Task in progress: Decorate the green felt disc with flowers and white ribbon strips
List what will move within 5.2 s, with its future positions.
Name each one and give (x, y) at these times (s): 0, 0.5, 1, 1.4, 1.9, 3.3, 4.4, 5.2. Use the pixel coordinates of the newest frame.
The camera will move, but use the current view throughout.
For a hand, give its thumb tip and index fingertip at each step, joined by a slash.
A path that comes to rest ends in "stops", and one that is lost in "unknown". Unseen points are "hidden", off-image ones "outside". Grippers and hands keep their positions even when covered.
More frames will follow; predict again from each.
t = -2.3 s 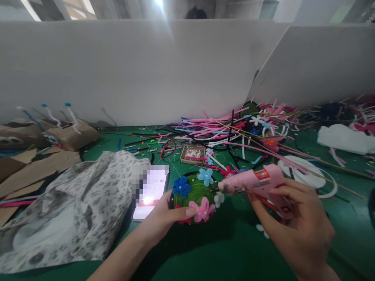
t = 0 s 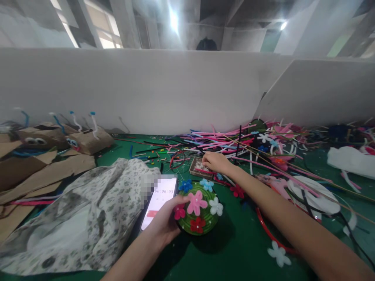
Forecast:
green disc decorated with flowers: (197, 209) (199, 211) (204, 220) (203, 220) (204, 220) (192, 195) (194, 196) (200, 208)
left hand: (191, 198)/(197, 196) (193, 200)/(198, 198) (197, 209)/(203, 207) (197, 208)/(203, 208) (196, 209)/(202, 209) (182, 189)/(185, 185) (184, 194)/(185, 191) (191, 205)/(199, 203)
right hand: (203, 165)/(202, 161) (205, 164)/(207, 165) (222, 206)/(217, 208) (223, 206)/(215, 206) (232, 213)/(216, 202) (182, 269)/(180, 267) (214, 222)/(200, 224) (260, 162)/(260, 165)

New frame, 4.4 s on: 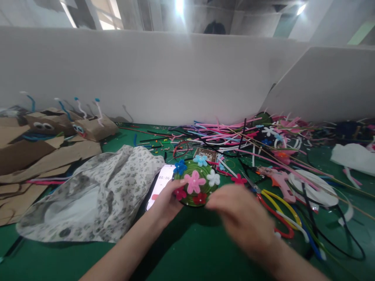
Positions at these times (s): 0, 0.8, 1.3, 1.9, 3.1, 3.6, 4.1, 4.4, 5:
green disc decorated with flowers: (196, 183) (202, 194) (201, 189) (209, 197) (205, 195) stops
left hand: (188, 180)/(189, 177) (195, 189)/(202, 188) (192, 182)/(198, 180) (205, 193)/(205, 188) unknown
right hand: (217, 203)/(204, 204) (265, 152)/(264, 155) (355, 158)/(360, 143) (235, 194)/(230, 194) unknown

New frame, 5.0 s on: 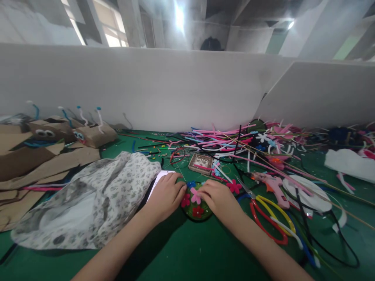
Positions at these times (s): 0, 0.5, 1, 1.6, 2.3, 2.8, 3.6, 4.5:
green disc decorated with flowers: (197, 202) (203, 210) (211, 224) (216, 236) (220, 250) (224, 236) (225, 230) (230, 228)
left hand: (186, 187)/(188, 187) (190, 186)/(194, 192) (192, 187)/(197, 179) (202, 205)/(197, 208) (199, 212)/(198, 213) (203, 196)/(204, 189) (207, 157)/(204, 153) (237, 202)/(220, 202)
right hand: (200, 192)/(197, 198) (209, 202)/(204, 206) (219, 219)/(213, 224) (228, 232)/(221, 239) (239, 250)/(225, 258) (238, 233)/(227, 235) (266, 242)/(254, 240) (234, 253)/(234, 263)

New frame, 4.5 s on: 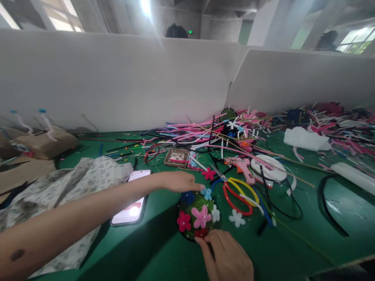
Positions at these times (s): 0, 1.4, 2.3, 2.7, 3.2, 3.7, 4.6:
green disc decorated with flowers: (199, 215) (186, 206) (181, 207) (174, 187) (173, 185) (173, 181) (178, 174)
pink hot glue gun: (242, 166) (242, 166) (242, 166) (240, 164) (238, 162) (240, 162) (226, 173)
left hand: (206, 189)/(190, 192) (176, 197)/(185, 194) (171, 195)/(181, 193) (173, 197)/(178, 181) (172, 200)/(175, 182) (174, 188)/(173, 174) (177, 180)/(177, 170)
right hand: (204, 236)/(205, 244) (211, 227)/(211, 228) (239, 196)/(241, 199) (238, 169)/(242, 173) (236, 170)/(239, 175) (241, 170)/(243, 175) (230, 190)/(233, 195)

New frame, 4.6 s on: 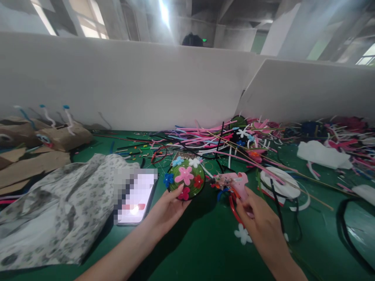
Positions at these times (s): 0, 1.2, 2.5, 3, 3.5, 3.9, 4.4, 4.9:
green disc decorated with flowers: (186, 179) (196, 192) (197, 194) (196, 194) (197, 194) (197, 194) (195, 209) (204, 213)
pink hot glue gun: (236, 184) (247, 178) stops
left hand: (184, 185)/(185, 175) (183, 191)/(187, 187) (184, 191)/(191, 188) (184, 193)/(188, 189) (184, 191)/(187, 186) (183, 193)/(187, 188) (195, 203)/(192, 191) (204, 246)/(201, 251)
right hand: (239, 203)/(242, 209) (225, 207)/(229, 201) (230, 213)/(235, 201) (233, 212)/(239, 201) (229, 217)/(233, 208) (236, 219)/(245, 213) (246, 206)/(247, 198) (220, 220)/(212, 206)

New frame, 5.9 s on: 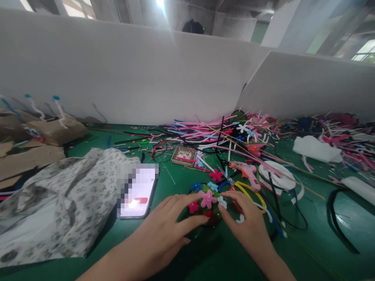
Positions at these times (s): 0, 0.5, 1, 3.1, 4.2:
green disc decorated with flowers: (206, 205) (203, 204) (189, 194) (170, 208) (182, 198)
left hand: (190, 238)/(201, 230) (192, 206)/(194, 185) (194, 210)/(194, 188) (154, 191)/(152, 194) (167, 188)/(175, 187)
right hand: (222, 205)/(222, 196) (205, 216)/(201, 189) (205, 209)/(202, 187) (242, 195)/(239, 185) (179, 235)/(190, 196)

